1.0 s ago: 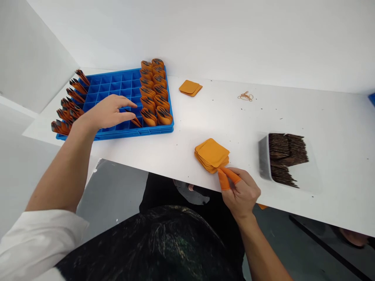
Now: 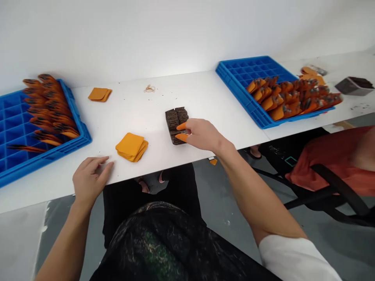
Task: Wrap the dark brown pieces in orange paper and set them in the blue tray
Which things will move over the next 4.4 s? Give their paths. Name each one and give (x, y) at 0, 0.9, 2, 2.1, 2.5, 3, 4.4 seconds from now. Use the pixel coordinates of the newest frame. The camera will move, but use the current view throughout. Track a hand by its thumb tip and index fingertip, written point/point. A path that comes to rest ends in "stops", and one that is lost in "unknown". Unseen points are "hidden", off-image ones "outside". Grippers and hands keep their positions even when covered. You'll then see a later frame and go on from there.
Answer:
orange paper sleeve: (130, 144) (130, 144) (118, 147) (118, 149) (112, 150) (103, 164) (101, 177)
dark brown flat piece: hidden (185, 125) (168, 159) (164, 159) (159, 159) (146, 159) (105, 176)
left hand: (111, 163)/(110, 158) (126, 149)/(119, 144) (118, 147)/(115, 142) (116, 148)/(113, 144) (111, 149)/(108, 153) (106, 161)/(102, 165) (113, 171)/(106, 185)
right hand: (180, 135)/(179, 133) (186, 126)/(181, 125) (177, 163)/(174, 160) (173, 164)/(171, 161) (167, 164)/(165, 160) (150, 162)/(157, 157) (119, 175)/(110, 177)

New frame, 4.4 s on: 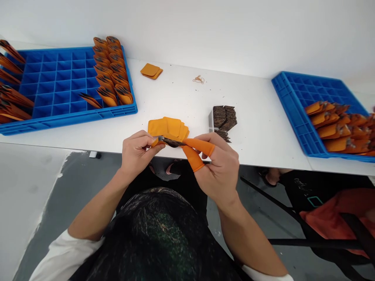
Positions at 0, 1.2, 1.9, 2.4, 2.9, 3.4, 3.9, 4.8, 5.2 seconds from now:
orange paper sleeve: (166, 142) (174, 147) (177, 167) (16, 59) (89, 94) (90, 94) (95, 102) (91, 97) (91, 97)
left hand: (165, 142)/(153, 152) (159, 152)/(170, 138) (163, 165)/(175, 166) outside/(6, 62) (82, 89)/(85, 94) (82, 89)/(86, 94) (86, 95)/(93, 99) (161, 137)/(158, 123) (155, 130)/(155, 127)
right hand: (187, 146)/(179, 144) (180, 147)/(176, 147) (178, 164)/(173, 161) (185, 145)/(183, 143) (183, 143)/(183, 141) (183, 143)/(183, 140) (182, 143)/(183, 141) (220, 142)/(218, 140) (222, 131)/(221, 129)

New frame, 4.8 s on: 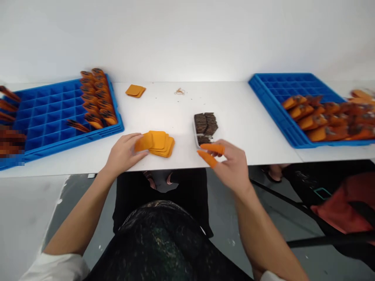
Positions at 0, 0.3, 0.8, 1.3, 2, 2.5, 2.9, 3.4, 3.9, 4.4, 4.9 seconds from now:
orange paper sleeve: (144, 142) (141, 138) (139, 136) (132, 142) (141, 162) (147, 162) (147, 159) (144, 164) (148, 165) (147, 163) (144, 165)
dark brown flat piece: hidden hidden (206, 133) (204, 129) (157, 162) (171, 156) (144, 163) (144, 166) (148, 163) hidden hidden
left hand: (147, 152)/(144, 139) (141, 146)/(142, 142) (136, 142)/(136, 140) (133, 146)/(131, 147) (143, 166)/(145, 161) (144, 168)/(137, 175) (145, 165)/(136, 173) (145, 165)/(145, 165) (143, 169)/(142, 167) (140, 167)/(139, 167) (136, 169)/(137, 167)
right hand: (198, 151)/(197, 149) (205, 138)/(204, 136) (210, 134)/(204, 136) (212, 132)/(210, 130) (165, 161)/(164, 159) (176, 159)/(176, 156) (157, 167)/(148, 166) (159, 165)/(155, 177) (154, 165)/(151, 164) (155, 164)/(150, 163) (154, 164)/(148, 164)

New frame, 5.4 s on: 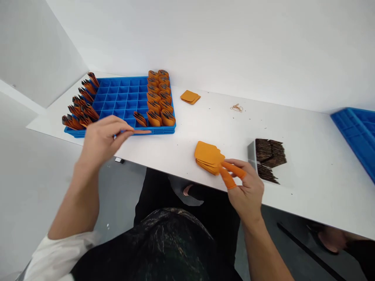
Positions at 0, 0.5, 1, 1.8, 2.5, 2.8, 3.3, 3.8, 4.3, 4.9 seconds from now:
orange paper sleeve: (139, 132) (140, 118) (141, 119) (142, 120) (143, 119) hidden hidden hidden hidden hidden
orange paper sleeve: (206, 152) (206, 152) (206, 152) (206, 152) (206, 152) (206, 152) (206, 152) (201, 149) (201, 147) (200, 144)
left hand: (135, 131)/(137, 133) (136, 117)/(137, 118) (139, 120)/(138, 120) (139, 110)/(142, 107) (139, 110)/(137, 93) (156, 127)/(151, 105) (193, 155)/(191, 144) (205, 151)/(198, 138) (200, 150)/(191, 148) (200, 147)/(198, 144)
right hand: (220, 169)/(219, 163) (227, 167)/(228, 165) (228, 167)/(228, 167) (228, 169)/(228, 166) (228, 168)/(226, 166) (228, 169)/(226, 167) (218, 188)/(215, 186) (289, 174)/(281, 170) (275, 171)/(264, 169) (286, 166)/(274, 170)

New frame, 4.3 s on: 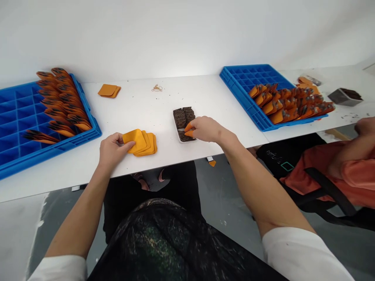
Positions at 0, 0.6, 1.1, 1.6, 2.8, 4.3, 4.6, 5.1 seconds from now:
orange paper sleeve: (134, 140) (130, 138) (127, 140) (133, 152) (132, 164) stops
dark brown flat piece: hidden (187, 127) (189, 120) (164, 148) (146, 165) (127, 169) (128, 165) (132, 164)
left hand: (132, 142)/(125, 144) (129, 140)/(129, 138) (127, 142)/(125, 146) (132, 155)/(133, 152) (132, 165)/(123, 179) (128, 168)/(121, 179) (127, 167)/(124, 176) (128, 173)/(127, 176)
right hand: (189, 133)/(185, 134) (192, 126)/(189, 133) (196, 118)/(195, 118) (171, 148)/(172, 146) (158, 163)/(158, 162) (141, 166)/(132, 169) (143, 167)/(139, 175) (141, 167)/(135, 160)

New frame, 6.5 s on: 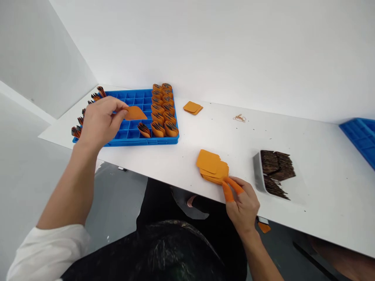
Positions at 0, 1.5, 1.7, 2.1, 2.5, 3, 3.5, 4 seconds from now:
orange paper sleeve: (134, 113) (146, 125) (146, 125) hidden hidden hidden hidden hidden
left hand: (123, 110)/(126, 111) (155, 140)/(159, 140) (193, 192)/(192, 189) (197, 175)/(194, 174) (197, 171)/(196, 168) stops
right hand: (225, 184)/(225, 177) (222, 183)/(224, 178) (225, 187)/(223, 184) (292, 194)/(285, 190) (282, 185)/(273, 180) (290, 185)/(279, 185) (294, 181)/(284, 183) (294, 180)/(284, 183)

